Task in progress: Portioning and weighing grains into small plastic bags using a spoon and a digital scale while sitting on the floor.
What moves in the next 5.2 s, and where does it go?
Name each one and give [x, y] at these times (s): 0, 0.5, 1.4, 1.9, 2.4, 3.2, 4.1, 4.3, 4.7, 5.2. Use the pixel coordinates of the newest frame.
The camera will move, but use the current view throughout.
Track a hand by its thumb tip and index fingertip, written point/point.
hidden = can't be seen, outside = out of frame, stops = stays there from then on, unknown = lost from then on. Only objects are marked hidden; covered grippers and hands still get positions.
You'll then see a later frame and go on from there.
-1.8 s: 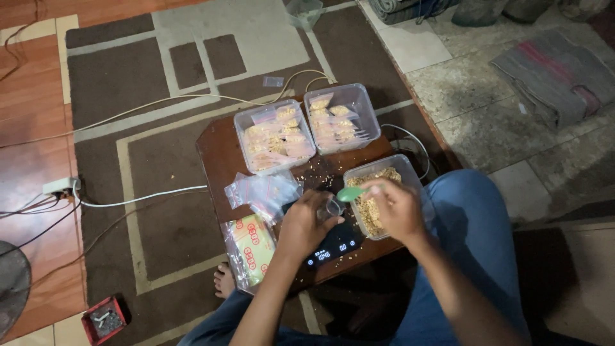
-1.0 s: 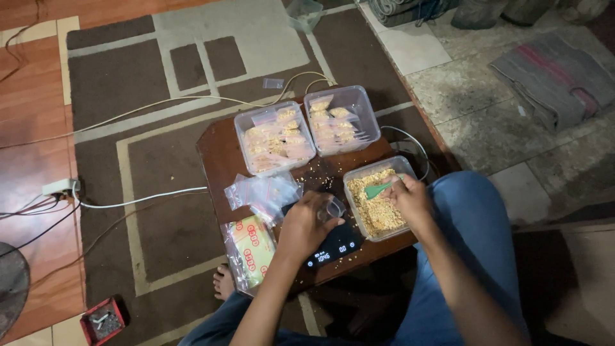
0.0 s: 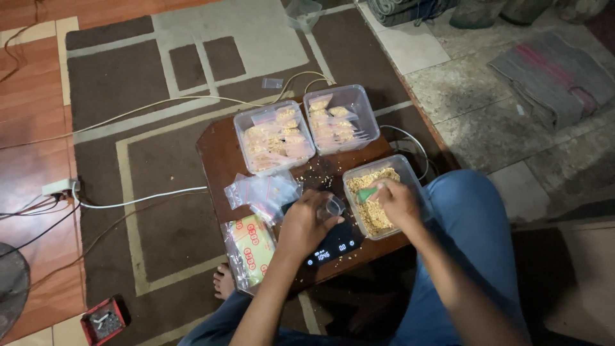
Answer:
green plastic spoon: [367, 193] [371, 187] [368, 190] [352, 197] [364, 193] [361, 192] [370, 189] [370, 188] [347, 200] [363, 194]
right hand: [383, 188]/[371, 189] [392, 177]/[378, 178] [386, 184]/[373, 188] [373, 185]/[362, 185] [378, 187]/[368, 185] [383, 179]/[369, 181] [390, 182]/[377, 185] [390, 179]/[377, 180] [365, 193]/[352, 194] [376, 188]/[368, 188]

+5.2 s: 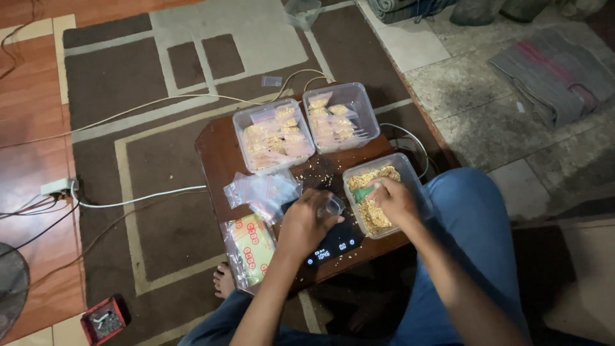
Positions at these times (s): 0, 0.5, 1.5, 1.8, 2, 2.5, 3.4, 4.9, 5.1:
green plastic spoon: [363, 193] [376, 185] [369, 191] [371, 188] [355, 195] [367, 198] [377, 189] [358, 191] [364, 185]
left hand: [339, 222]/[330, 197] [339, 221]/[329, 199] [339, 221]/[329, 198] [338, 222]/[330, 199] [339, 223]/[330, 198] [339, 222]/[331, 200] [339, 223]/[331, 200] [331, 231]/[327, 202] [329, 232]/[329, 203]
right hand: [377, 186]/[368, 187] [398, 176]/[383, 177] [388, 184]/[377, 188] [393, 178]/[380, 179] [378, 181]/[366, 182] [381, 191]/[371, 189] [397, 179]/[383, 182] [379, 185]/[365, 189] [385, 181]/[371, 184]

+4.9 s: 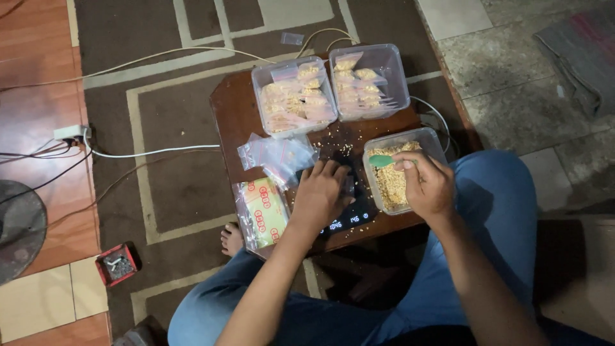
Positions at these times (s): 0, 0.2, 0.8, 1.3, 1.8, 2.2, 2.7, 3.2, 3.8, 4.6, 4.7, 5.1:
green plastic spoon: [383, 161] [390, 156] [388, 160] [393, 159] [398, 151] [391, 161] [395, 158] [395, 160] [402, 161] [391, 155] stops
small clear zip bag: [348, 186] [349, 188] [359, 183] [362, 178] [363, 176] [364, 176] [366, 176] [365, 177] [366, 176] [353, 184] stops
left hand: [347, 201]/[345, 171] [345, 202]/[348, 172] [351, 198]/[349, 173] [356, 196]/[354, 159] [356, 192]/[351, 147] [357, 192]/[351, 147] [358, 194]/[353, 147] [356, 195]/[352, 148] [355, 194]/[352, 149] [344, 193]/[344, 151] [346, 194]/[345, 152] [350, 198]/[346, 153]
right hand: [409, 156]/[392, 159] [414, 153]/[398, 154] [404, 158]/[391, 157] [417, 151]/[404, 149] [424, 148]/[407, 155] [410, 158]/[394, 161] [419, 149]/[402, 149] [409, 156]/[399, 161] [424, 152]/[407, 154] [418, 153]/[399, 156] stops

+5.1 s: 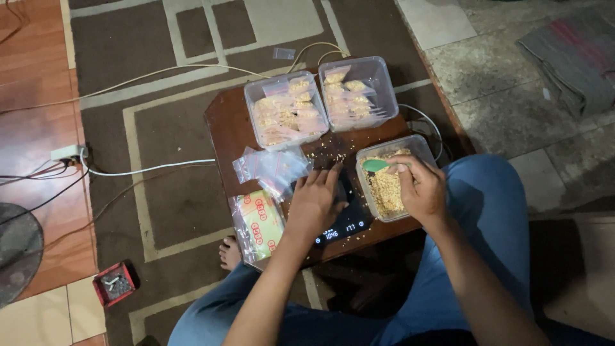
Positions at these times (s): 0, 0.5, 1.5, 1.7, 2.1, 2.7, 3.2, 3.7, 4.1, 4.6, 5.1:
green plastic spoon: [378, 165] [378, 161] hidden hidden hidden [382, 188] stops
small clear zip bag: [341, 193] [340, 194] [351, 192] [351, 193] [352, 191] [359, 100] [348, 85] stops
small clear zip bag: hidden hidden hidden hidden hidden hidden hidden hidden [244, 182] [308, 188] [316, 182]
left hand: [343, 207]/[337, 163] [340, 211]/[339, 168] [355, 189]/[352, 178] [353, 185]/[352, 186] [355, 185]/[353, 185] [307, 155]/[302, 142] [247, 145]/[243, 143] [263, 176]/[244, 175] [253, 187]/[252, 184] [284, 188]/[269, 186] [326, 194]/[308, 186]
right hand: [403, 161]/[387, 161] [401, 160]/[385, 158] [368, 188]/[366, 186] [366, 188]/[363, 184] [371, 182]/[371, 184] [382, 104]/[379, 103] [384, 88]/[377, 76] [472, 189]/[469, 184] [461, 188]/[463, 182] [404, 159]/[397, 147] [334, 181]/[321, 175]

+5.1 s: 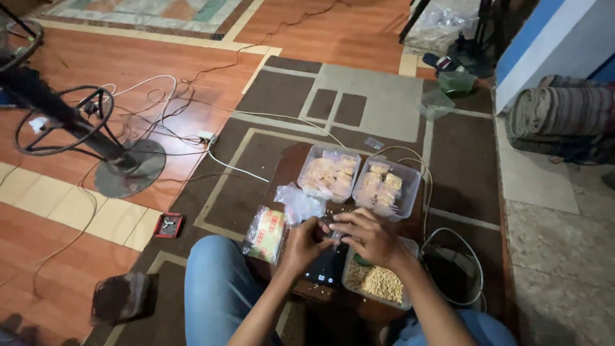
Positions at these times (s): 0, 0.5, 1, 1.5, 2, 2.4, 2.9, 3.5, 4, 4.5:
small clear zip bag: [332, 232] [334, 231] [335, 244] [341, 242] [345, 248] [340, 257] [321, 248] [332, 254] [337, 257] [337, 263]
left hand: [335, 246]/[326, 233] [341, 243]/[327, 229] [337, 265]/[330, 238] [340, 247]/[339, 252] [338, 249]/[347, 248] [346, 269]/[348, 257] [337, 259]/[332, 245] [344, 267]/[335, 248] [349, 274]/[339, 250] [350, 277]/[338, 257]
right hand: [343, 237]/[335, 227] [336, 239]/[335, 233] [336, 250]/[341, 248] [340, 243]/[346, 244] [343, 248]/[340, 247] [339, 270]/[355, 272] [381, 235]/[381, 230] [377, 259]/[382, 254] [371, 254]/[367, 250] [368, 245]/[366, 247]

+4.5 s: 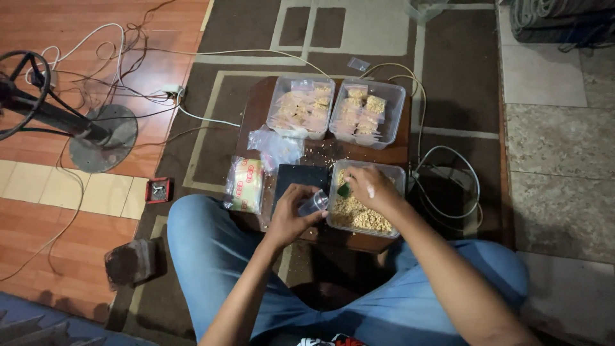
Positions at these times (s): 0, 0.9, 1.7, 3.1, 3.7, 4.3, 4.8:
green plastic spoon: [345, 189] [353, 174] [346, 189] [344, 190] [343, 181] [342, 193] [354, 178]
right hand: [348, 179]/[347, 181] [361, 161]/[356, 163] [351, 180]/[345, 180] [349, 182]/[344, 181] [352, 165]/[348, 164] [347, 185]/[343, 188] [361, 165]/[358, 165]

